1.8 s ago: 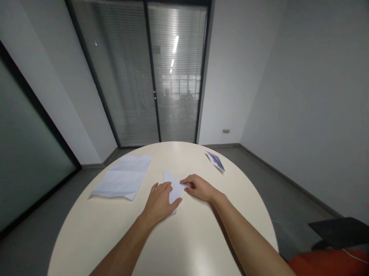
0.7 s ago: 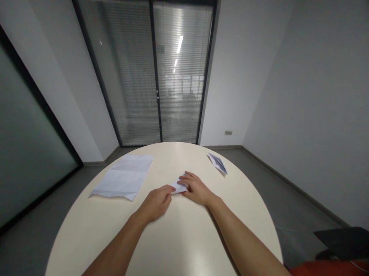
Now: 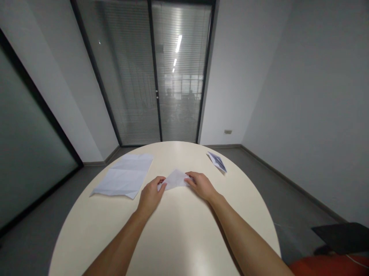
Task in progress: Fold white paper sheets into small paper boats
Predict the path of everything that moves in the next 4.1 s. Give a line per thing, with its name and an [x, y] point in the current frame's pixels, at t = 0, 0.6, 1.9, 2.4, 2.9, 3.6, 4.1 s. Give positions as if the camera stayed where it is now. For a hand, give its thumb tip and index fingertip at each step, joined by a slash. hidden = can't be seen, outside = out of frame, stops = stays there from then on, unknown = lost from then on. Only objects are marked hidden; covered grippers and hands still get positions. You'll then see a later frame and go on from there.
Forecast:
left hand: [164, 183]/[166, 181] [163, 188]/[168, 182] [162, 187]/[162, 184] [161, 186]/[159, 180] stops
right hand: [186, 179]/[183, 176] [188, 181]/[183, 177] [191, 180]/[191, 174] [192, 181]/[191, 174] [192, 180]/[190, 181] stops

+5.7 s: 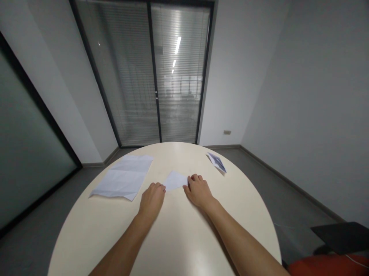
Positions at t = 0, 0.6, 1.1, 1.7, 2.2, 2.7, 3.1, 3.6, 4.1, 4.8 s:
left hand: [163, 191]/[166, 193] [162, 191]/[164, 193] [162, 190]/[163, 193] [164, 190]/[163, 191] [164, 188]/[163, 190] [163, 188]/[163, 189] [164, 188]/[164, 189] [163, 188]/[164, 189] [163, 188]/[164, 189] [164, 187]/[167, 184]
right hand: [185, 185]/[188, 181] [189, 185]/[190, 188] [188, 185]/[190, 187] [187, 183]/[189, 184] [187, 182]/[188, 183] [191, 179]/[188, 178] [191, 181]/[189, 178] [191, 176]/[189, 176] [192, 176]/[189, 175] [194, 174]/[187, 171]

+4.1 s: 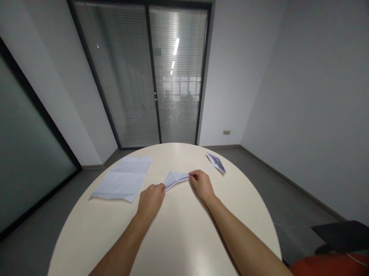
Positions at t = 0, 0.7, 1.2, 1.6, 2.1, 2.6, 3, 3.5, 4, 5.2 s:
small folded white paper: [175, 180] [177, 181] [175, 185] [171, 186] [171, 186] [171, 188] [173, 189] [174, 191] stops
left hand: [163, 188]/[164, 190] [164, 187]/[166, 185] [168, 190]/[165, 177] [164, 191]/[161, 175] [163, 194]/[167, 185] [167, 192]/[169, 186] [170, 195]/[172, 190] [171, 197]/[174, 191] stops
right hand: [192, 176]/[189, 175] [193, 174]/[187, 172] [185, 177]/[178, 174] [178, 185]/[171, 177] [176, 197]/[166, 186] [175, 197]/[168, 186] [176, 198]/[172, 183] [177, 193]/[174, 181] stops

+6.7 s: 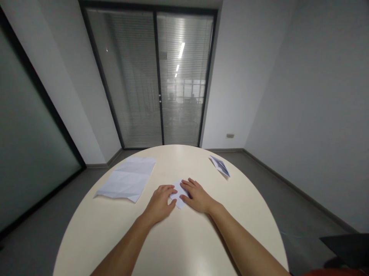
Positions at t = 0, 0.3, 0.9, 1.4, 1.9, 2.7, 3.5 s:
left hand: [174, 199]/[178, 193] [174, 199]/[178, 192] [174, 199]/[178, 192] [175, 200]/[178, 192] [176, 207]/[179, 195] [180, 202]/[181, 197] [179, 207]/[180, 194]

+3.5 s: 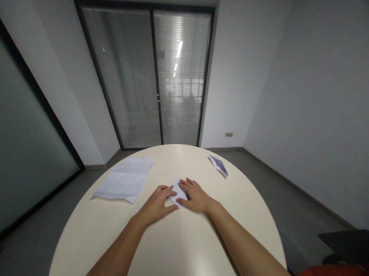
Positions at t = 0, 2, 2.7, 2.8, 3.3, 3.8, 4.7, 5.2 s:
left hand: [176, 207]/[177, 195] [175, 202]/[176, 193] [172, 196]/[174, 193] [171, 193]/[173, 193] [169, 191]/[172, 189] [169, 190]/[172, 189] [172, 192]/[175, 190] [171, 191]/[175, 189]

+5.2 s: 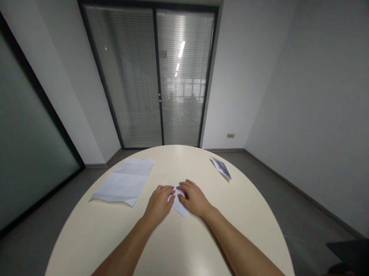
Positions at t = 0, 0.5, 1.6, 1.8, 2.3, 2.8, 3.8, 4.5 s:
small folded white paper: [178, 201] [178, 201] [178, 201] [177, 200] [176, 198] [175, 196] [179, 187] [176, 187]
left hand: [173, 195]/[177, 193] [172, 196]/[176, 193] [177, 198]/[176, 194] [179, 201]/[177, 193] [181, 207]/[178, 194] [175, 205]/[179, 196] [170, 189]/[174, 188] [167, 183]/[166, 180]
right hand: [180, 195]/[175, 188] [181, 196]/[175, 189] [185, 194]/[178, 193] [185, 193]/[179, 190] [186, 193]/[180, 187] [185, 194]/[180, 191] [188, 186]/[185, 186] [188, 182]/[185, 180]

